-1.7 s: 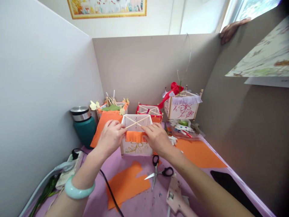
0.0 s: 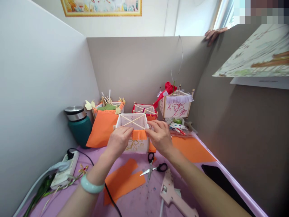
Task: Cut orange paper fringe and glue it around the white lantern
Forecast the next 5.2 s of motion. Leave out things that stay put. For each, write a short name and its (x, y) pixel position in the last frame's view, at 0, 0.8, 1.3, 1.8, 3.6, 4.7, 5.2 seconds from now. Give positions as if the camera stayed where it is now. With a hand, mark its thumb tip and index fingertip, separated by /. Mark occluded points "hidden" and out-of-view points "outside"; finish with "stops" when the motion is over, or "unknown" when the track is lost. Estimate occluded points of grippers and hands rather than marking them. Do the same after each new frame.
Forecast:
left hand: (130, 132)/(136, 129) (117, 137)/(111, 128) (115, 145)/(116, 142) (124, 145)/(125, 145) (120, 149)/(119, 151) (122, 144)/(119, 145) (116, 135)/(116, 136)
right hand: (148, 131)/(145, 131) (147, 135)/(151, 121) (137, 158)/(132, 151) (150, 149)/(149, 150) unknown

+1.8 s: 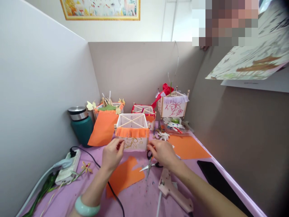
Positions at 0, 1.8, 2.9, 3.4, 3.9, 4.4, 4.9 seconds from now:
left hand: (125, 143)/(126, 143) (120, 147)/(119, 149) (122, 142)/(119, 143) (116, 134)/(117, 135) (112, 131)/(111, 127) (131, 149)/(127, 151) (132, 158)/(128, 163)

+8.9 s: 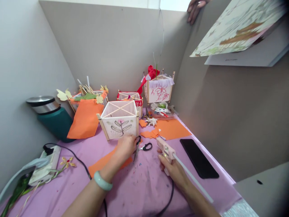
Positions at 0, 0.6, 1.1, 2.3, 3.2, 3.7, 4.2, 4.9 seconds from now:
pink hot glue gun: (167, 153) (160, 152) (155, 150) (162, 153) (89, 158) (88, 151) stops
black-handled scissors: (140, 148) (140, 148) (140, 148) (140, 148) (140, 148) (140, 148) (140, 148) (158, 154)
orange paper strip: (102, 165) (102, 165) (102, 165) (102, 165) (44, 184) (5, 177) (127, 160) (145, 147)
left hand: (137, 139)/(135, 143) (136, 135)/(135, 136) (138, 118)/(137, 115) (111, 166)/(112, 164) (55, 177)/(50, 188) (33, 171)/(41, 166) (125, 158)/(122, 164) (137, 148)/(135, 150)
right hand: (159, 155)/(158, 151) (161, 156)/(162, 152) (139, 152)/(139, 144) (166, 159)/(164, 149) (91, 169)/(91, 154) (87, 157)/(92, 146) (129, 152)/(130, 149) (165, 164)/(165, 163)

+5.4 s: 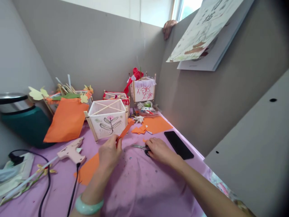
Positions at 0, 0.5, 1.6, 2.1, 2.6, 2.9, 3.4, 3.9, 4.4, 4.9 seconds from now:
black-handled scissors: (144, 148) (147, 139) (151, 148) (151, 155) stops
orange paper strip: (125, 132) (121, 135) (121, 144) (122, 146) (122, 148) (123, 148) (124, 147) (125, 149) (125, 148) (122, 143)
black smartphone: (178, 145) (178, 145) (178, 145) (178, 145) (178, 145) (178, 145) (175, 140) (161, 121) (159, 117) (161, 120)
left hand: (120, 139)/(119, 141) (120, 139)/(118, 142) (121, 145)/(119, 145) (122, 146)/(119, 147) (122, 148)/(119, 149) (121, 147)/(119, 149) (122, 147)/(119, 150) (122, 147)/(120, 151) (122, 147)/(120, 151) (125, 145)/(123, 139)
right hand: (149, 150)/(147, 148) (152, 141)/(149, 140) (155, 150)/(151, 148) (194, 170)/(192, 166) (208, 173)/(201, 176) (199, 186)/(205, 196) (175, 147)/(181, 138) (160, 126)/(167, 118) (158, 122)/(164, 116) (156, 160)/(153, 159)

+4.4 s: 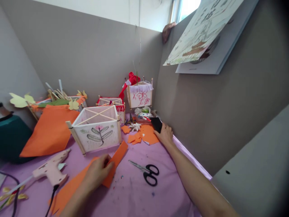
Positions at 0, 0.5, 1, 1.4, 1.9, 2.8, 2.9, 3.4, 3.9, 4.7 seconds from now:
black-handled scissors: (147, 172) (145, 173) (140, 149) (135, 143) (131, 151) (125, 160) (124, 161) (126, 161) stops
orange paper strip: (115, 163) (110, 159) (117, 172) (94, 180) (109, 179) (90, 181) (93, 180) (97, 180) stops
left hand: (112, 162)/(109, 166) (113, 162)/(113, 153) (122, 161)/(123, 156) (107, 168)/(108, 164) (124, 162)/(125, 162) (110, 152)/(112, 155) (111, 152)/(113, 155) (114, 153)/(117, 157) stops
right hand: (155, 130)/(163, 123) (152, 180)/(148, 179) (143, 154)/(136, 150) (133, 152)/(131, 143) (125, 156)/(128, 148) (122, 173)/(117, 160) (121, 172)/(118, 160) (122, 174)/(120, 160) (123, 173)/(122, 162) (122, 170)/(122, 162)

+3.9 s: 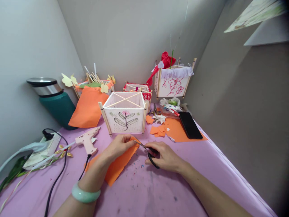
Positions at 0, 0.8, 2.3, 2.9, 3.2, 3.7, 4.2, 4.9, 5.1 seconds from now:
orange paper strip: (121, 161) (122, 161) (123, 158) (123, 158) (121, 155) (122, 157) stops
left hand: (138, 142)/(140, 145) (138, 142)/(139, 146) (137, 138)/(135, 141) (137, 138)/(135, 142) (133, 136)/(132, 138) (136, 138)/(135, 141) stops
right hand: (145, 164)/(144, 151) (145, 161)/(144, 152) (148, 157)/(146, 148) (148, 155)/(146, 147) (147, 158)/(146, 149) stops

